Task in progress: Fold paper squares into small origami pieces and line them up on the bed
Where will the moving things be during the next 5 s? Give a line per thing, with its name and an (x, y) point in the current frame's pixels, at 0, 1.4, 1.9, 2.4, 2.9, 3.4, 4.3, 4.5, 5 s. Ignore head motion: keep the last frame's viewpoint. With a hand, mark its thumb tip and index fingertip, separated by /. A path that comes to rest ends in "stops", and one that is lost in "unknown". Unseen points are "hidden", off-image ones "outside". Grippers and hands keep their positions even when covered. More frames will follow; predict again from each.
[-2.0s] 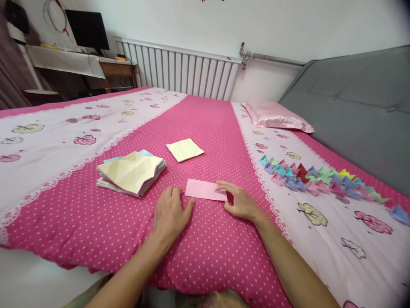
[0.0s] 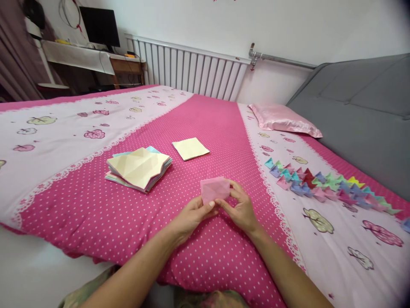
pink origami paper: (215, 190) (218, 199) (221, 203) (217, 194) (218, 195) (218, 197) (202, 191) (201, 188) (205, 190)
left hand: (219, 204)/(222, 197) (217, 199)/(215, 209) (220, 204)/(216, 216) (215, 199)/(213, 211) (215, 200)/(212, 213) (211, 202)/(216, 189) (201, 188)/(207, 184) (202, 188)/(212, 186) (215, 201)/(218, 192)
right hand: (218, 200)/(216, 193) (226, 192)/(223, 182) (230, 186)/(226, 192) (224, 196)/(226, 180) (223, 196)/(225, 177) (221, 199)/(218, 194) (218, 202)/(215, 199) (219, 201)/(216, 197) (219, 199)/(226, 191)

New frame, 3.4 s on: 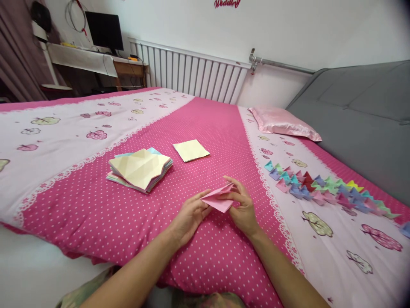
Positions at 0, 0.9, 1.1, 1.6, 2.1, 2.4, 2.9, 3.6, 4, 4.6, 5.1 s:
pink origami paper: (218, 198) (202, 192) (201, 189) (205, 192) (211, 196) (213, 193) (214, 189) (218, 193) (217, 191) (215, 187) (213, 188)
left hand: (210, 203)/(216, 190) (201, 189)/(207, 185) (202, 189)/(212, 188) (215, 203)/(218, 193) (219, 207)/(221, 198) (215, 200)/(217, 202) (209, 195)/(210, 204) (199, 191)/(214, 191) (203, 191)/(215, 192) (211, 197)/(210, 183) (216, 201)/(217, 198)
right hand: (221, 201)/(218, 196) (218, 204)/(215, 200) (218, 202)/(216, 199) (219, 201)/(226, 192) (219, 202)/(220, 202) (220, 198)/(220, 199) (221, 197)/(221, 193) (223, 198)/(223, 183) (219, 201)/(219, 196) (219, 200)/(215, 196) (219, 202)/(215, 199)

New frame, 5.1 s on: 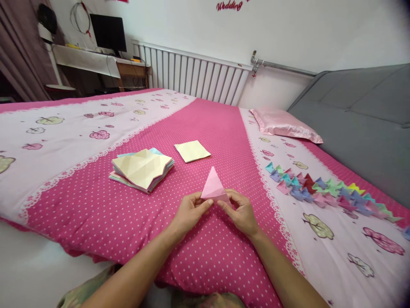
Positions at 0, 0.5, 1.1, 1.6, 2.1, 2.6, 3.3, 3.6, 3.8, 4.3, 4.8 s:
pink origami paper: (215, 188) (216, 187) (216, 191) (216, 193) (221, 200) (220, 204) (221, 206) (222, 204) (224, 209) (225, 207) (220, 206)
left hand: (217, 201)/(218, 198) (213, 200)/(199, 181) (214, 199)/(216, 207) (217, 201)/(215, 208) (213, 197)/(213, 203) (210, 194)/(209, 205) (213, 196)/(212, 206) (213, 197)/(214, 205) (215, 199)/(217, 207) (219, 199)/(219, 193) (215, 210)/(218, 190)
right hand: (220, 202)/(216, 199) (219, 202)/(216, 197) (217, 205)/(220, 195) (220, 201)/(219, 189) (222, 199)/(222, 203) (231, 194)/(225, 202) (231, 194)/(226, 201) (220, 203)/(220, 195) (217, 206)/(219, 187) (223, 199)/(223, 192) (226, 204)/(219, 190)

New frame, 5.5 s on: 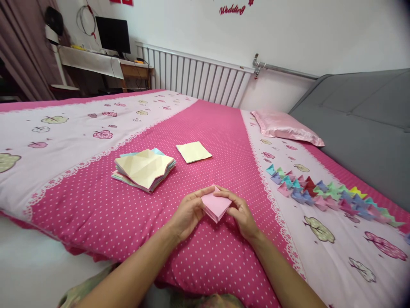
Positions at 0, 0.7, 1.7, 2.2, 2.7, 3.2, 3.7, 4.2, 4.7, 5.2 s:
pink origami paper: (216, 205) (215, 205) (213, 200) (212, 199) (212, 198) (210, 197) (211, 198) (215, 202) stops
left hand: (208, 205)/(216, 188) (215, 205)/(218, 199) (201, 204)/(211, 192) (202, 203)/(211, 191) (202, 202)/(210, 192) (201, 201)/(209, 191) (202, 202)/(211, 192) (212, 210)/(218, 196) (216, 203)/(220, 200) (215, 199)/(216, 189)
right hand: (226, 208)/(216, 195) (219, 204)/(218, 199) (225, 201)/(220, 192) (224, 202)/(221, 192) (223, 203)/(220, 192) (218, 209)/(217, 192) (220, 205)/(218, 194) (221, 201)/(218, 197) (221, 202)/(222, 201) (225, 197)/(227, 189)

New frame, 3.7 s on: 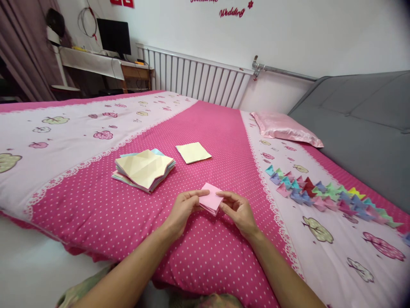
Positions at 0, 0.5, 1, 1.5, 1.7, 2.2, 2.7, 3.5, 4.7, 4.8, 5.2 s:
pink origami paper: (211, 198) (214, 202) (216, 203) (217, 203) (217, 203) (217, 216) (206, 208) (215, 192) (216, 198) (216, 199) (217, 203)
left hand: (201, 202)/(210, 192) (211, 210)/(218, 196) (216, 203)/(220, 200) (214, 199)/(215, 189) (214, 199)/(217, 199) (218, 209)/(215, 217) (212, 202)/(208, 197) (214, 201)/(212, 205) (213, 207)/(214, 191) (214, 207)/(215, 191) (216, 207)/(217, 195)
right hand: (219, 205)/(217, 194) (221, 201)/(217, 197) (220, 202)/(221, 201) (224, 197)/(226, 189) (227, 194)/(224, 188) (219, 206)/(220, 189) (216, 209)/(214, 207) (217, 203)/(214, 196) (229, 200)/(225, 192) (228, 200)/(225, 192) (223, 200)/(221, 199)

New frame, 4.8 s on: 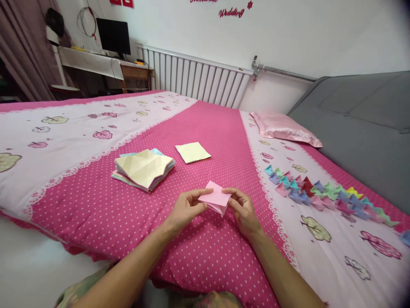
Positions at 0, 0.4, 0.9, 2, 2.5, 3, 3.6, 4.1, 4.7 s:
pink origami paper: (215, 198) (216, 202) (216, 204) (207, 207) (206, 210) (212, 212) (211, 211) (213, 211) (219, 216)
left hand: (213, 206)/(214, 191) (215, 206)/(216, 195) (214, 200)/(213, 186) (207, 196)/(207, 201) (211, 201)/(210, 206) (215, 206)/(217, 208) (212, 198)/(215, 205) (213, 200)/(218, 208) (216, 208)/(212, 215)
right hand: (227, 199)/(224, 192) (222, 199)/(220, 198) (222, 199)/(230, 191) (222, 211)/(214, 197) (216, 207)/(214, 205) (217, 206)/(222, 196) (221, 201)/(219, 196) (224, 198)/(222, 199) (226, 195)/(221, 199)

